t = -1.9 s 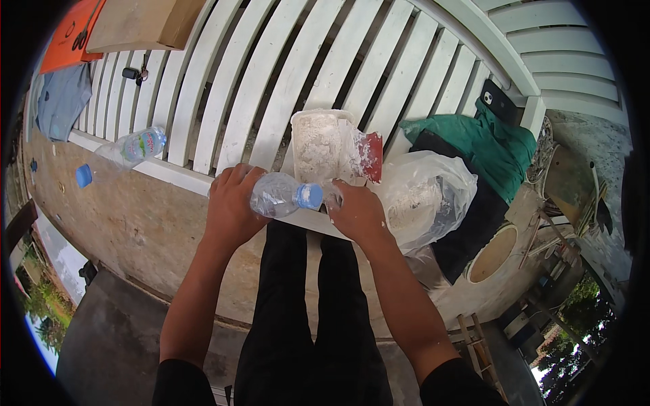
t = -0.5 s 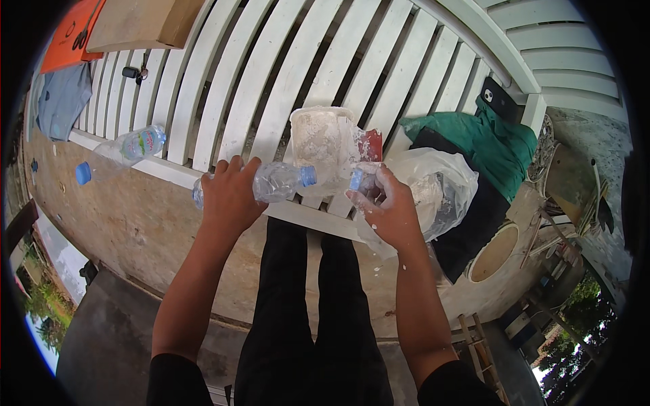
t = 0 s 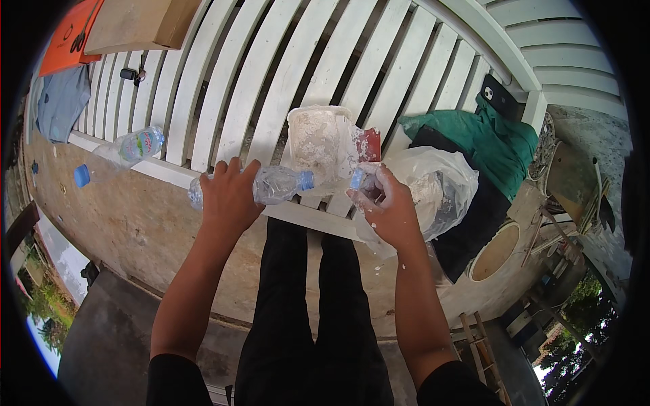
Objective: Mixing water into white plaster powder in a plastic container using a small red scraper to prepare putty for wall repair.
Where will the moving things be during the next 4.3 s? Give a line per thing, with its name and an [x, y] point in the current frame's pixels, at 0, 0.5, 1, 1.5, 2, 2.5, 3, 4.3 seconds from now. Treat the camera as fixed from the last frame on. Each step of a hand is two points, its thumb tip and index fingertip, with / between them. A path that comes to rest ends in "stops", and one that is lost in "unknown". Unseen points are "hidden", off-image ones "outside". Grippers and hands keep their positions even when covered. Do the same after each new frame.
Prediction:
clear unlabeled plastic water bottle: [254, 187] [252, 183] [251, 176] [263, 191] [265, 187] [233, 164] [225, 164] [227, 166]
blue bottle cap: [357, 180] [354, 181] [348, 181] [321, 185] [322, 188] [219, 170] [204, 170] [209, 174]
small red scraper: [364, 147] [364, 147] [364, 147] [364, 147] [364, 147] [344, 156] [320, 158] [333, 160]
rectangular plastic container of plaster: [320, 147] [320, 147] [320, 147] [320, 147] [320, 147] [320, 147] [320, 147] [333, 149]
left hand: [256, 201]/[253, 169] [254, 198]/[249, 166] [255, 193]/[246, 157] [265, 208]/[262, 171] [273, 202]/[264, 166] [260, 169]/[234, 140] [250, 165]/[228, 140] [255, 167]/[232, 140]
right hand: [350, 195]/[362, 180] [348, 196]/[358, 179] [342, 197]/[355, 183] [324, 199]/[336, 175] [319, 192]/[341, 194] [344, 171]/[353, 158] [321, 173]/[332, 160] [331, 171]/[337, 155]

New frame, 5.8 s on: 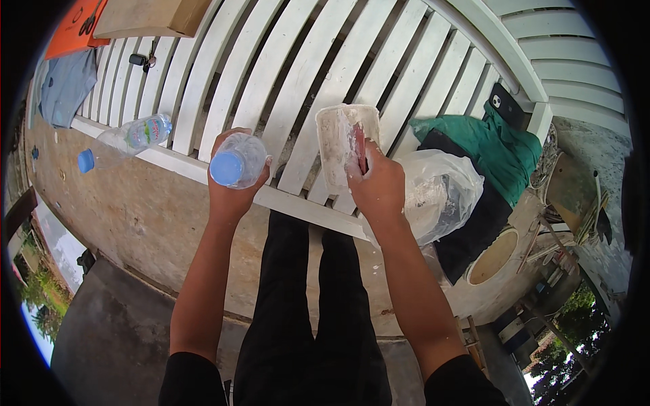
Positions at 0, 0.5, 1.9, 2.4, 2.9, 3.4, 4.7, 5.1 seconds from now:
small red scraper: [357, 148] [383, 150] [349, 166] [374, 157] [381, 153] [374, 150] [355, 141] [363, 147]
rectangular plastic container of plaster: [347, 147] [350, 147] [340, 151] [349, 150] [347, 146] [339, 144] [335, 142] [347, 146]
right hand: [348, 163]/[354, 146] [373, 162]/[380, 146] [346, 177]/[352, 160] [365, 168]/[372, 155] [376, 163]/[383, 151] [365, 160]/[373, 148] [347, 155]/[358, 141] [356, 162]/[366, 154]

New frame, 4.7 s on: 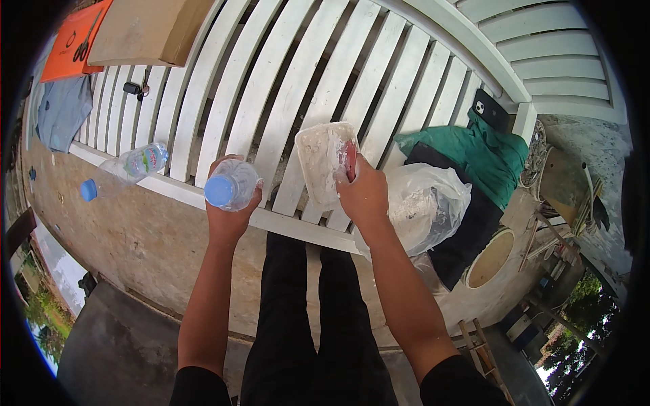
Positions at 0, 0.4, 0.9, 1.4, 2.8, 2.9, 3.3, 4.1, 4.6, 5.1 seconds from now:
clear unlabeled plastic water bottle: [236, 183] [234, 182] [235, 184] [236, 186] [238, 183] [242, 184] [253, 197] [299, 196] [296, 191] [311, 188]
blue bottle cap: [219, 191] [218, 189] [218, 191] [220, 193] [223, 190] [227, 190] [237, 177] [293, 164] [289, 155] [320, 148]
small red scraper: [346, 160] [354, 166] [342, 179] [342, 179] [345, 166] [344, 164] [383, 175] [367, 172] [355, 170] [365, 168]
rectangular plastic container of plaster: [327, 163] [338, 167] [343, 174] [348, 172] [350, 170] [348, 169] [351, 171] [344, 170] [354, 172] [357, 171]
left hand: [261, 185]/[240, 160] [260, 185]/[239, 159] [261, 186]/[239, 160] [262, 186]/[240, 161] [263, 186]/[242, 161] [265, 185]/[244, 161] [281, 212]/[266, 178] [318, 215]/[312, 174] [313, 208]/[312, 171] [325, 206]/[322, 183]
right hand: [339, 175]/[349, 161] [348, 181]/[358, 173] [339, 192]/[348, 178] [336, 192]/[345, 174] [340, 182]/[349, 166] [341, 178]/[350, 165] [378, 188]/[387, 172] [357, 185]/[363, 169] [349, 184]/[357, 169] [357, 185]/[366, 173]

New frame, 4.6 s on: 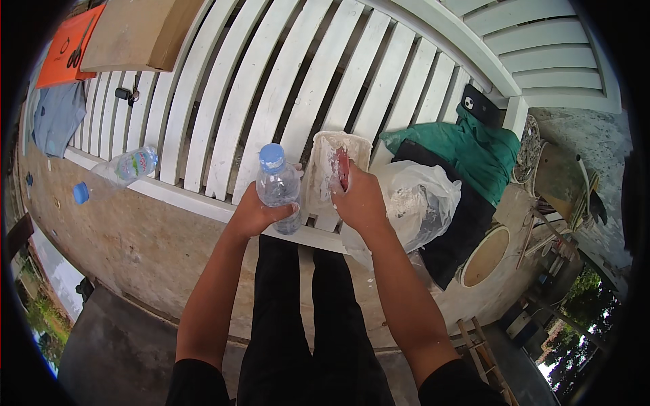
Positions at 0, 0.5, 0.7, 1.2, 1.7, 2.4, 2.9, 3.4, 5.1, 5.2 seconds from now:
clear unlabeled plastic water bottle: [279, 191] [295, 187] [300, 190] [284, 192] [271, 187] [267, 186] stops
blue bottle cap: [271, 155] [303, 148] [309, 154] [287, 155] [262, 146] [254, 147] [257, 148] [262, 143] [258, 143] [256, 143]
small red scraper: [339, 168] [350, 167] [356, 174] [350, 170] [332, 176] [349, 177] [310, 177] [341, 152] [336, 177] [339, 176]
rectangular plastic container of plaster: [338, 171] [342, 170] [346, 175] [325, 171] [316, 165] [314, 166] stops
left hand: [296, 208]/[295, 171] [309, 205]/[306, 182] [312, 210]/[306, 181] [296, 209]/[291, 185] [288, 201]/[285, 185] [284, 196]/[280, 180] stops
right hand: [334, 183]/[342, 168] [342, 184]/[351, 172] [347, 191]/[356, 178] [346, 187]/[352, 170] [327, 187]/[333, 168] [344, 184]/[351, 168] [313, 189]/[318, 170] [336, 162]/[336, 152] [335, 188]/[339, 172] [336, 188]/[339, 172]

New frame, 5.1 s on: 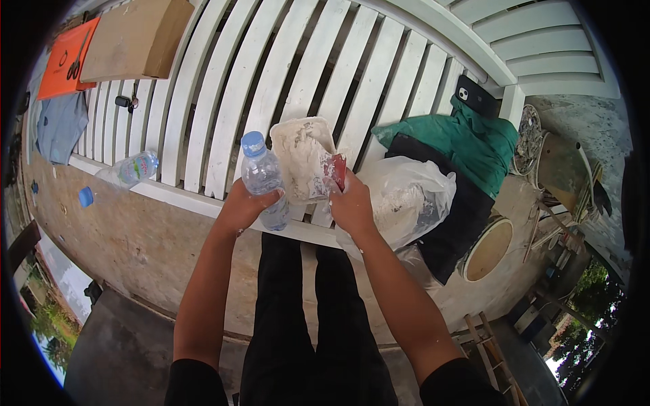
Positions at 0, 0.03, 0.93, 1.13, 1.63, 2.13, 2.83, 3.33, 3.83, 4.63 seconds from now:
clear unlabeled plastic water bottle: [264, 181] [262, 181] [263, 207] [260, 212] [257, 214] [251, 209] [255, 213] [267, 209] [219, 178] [237, 183]
blue bottle cap: [253, 142] [251, 142] [296, 191] [303, 211] [331, 198] [355, 191] [319, 215] [318, 218] [191, 201] [211, 203]
small red scraper: [332, 173] [334, 172] [328, 153] [328, 153] [328, 153] [328, 153] [328, 153] [328, 153] [328, 153] [337, 154]
left hand: [282, 191]/[279, 177] [279, 191]/[276, 177] [270, 226]/[264, 197] [268, 228]/[262, 199] [264, 230]/[259, 199] [255, 222]/[251, 196] [261, 223]/[256, 198] [274, 223]/[270, 195] [242, 177]/[215, 153] [258, 197]/[230, 170]
right hand: [330, 183]/[334, 168] [331, 183]/[335, 168] [329, 174]/[346, 175] [301, 204]/[317, 207] [330, 208]/[334, 186] [349, 201]/[357, 185] [320, 227]/[325, 202] [307, 218]/[328, 190] [346, 171]/[363, 151] [348, 176]/[352, 155]

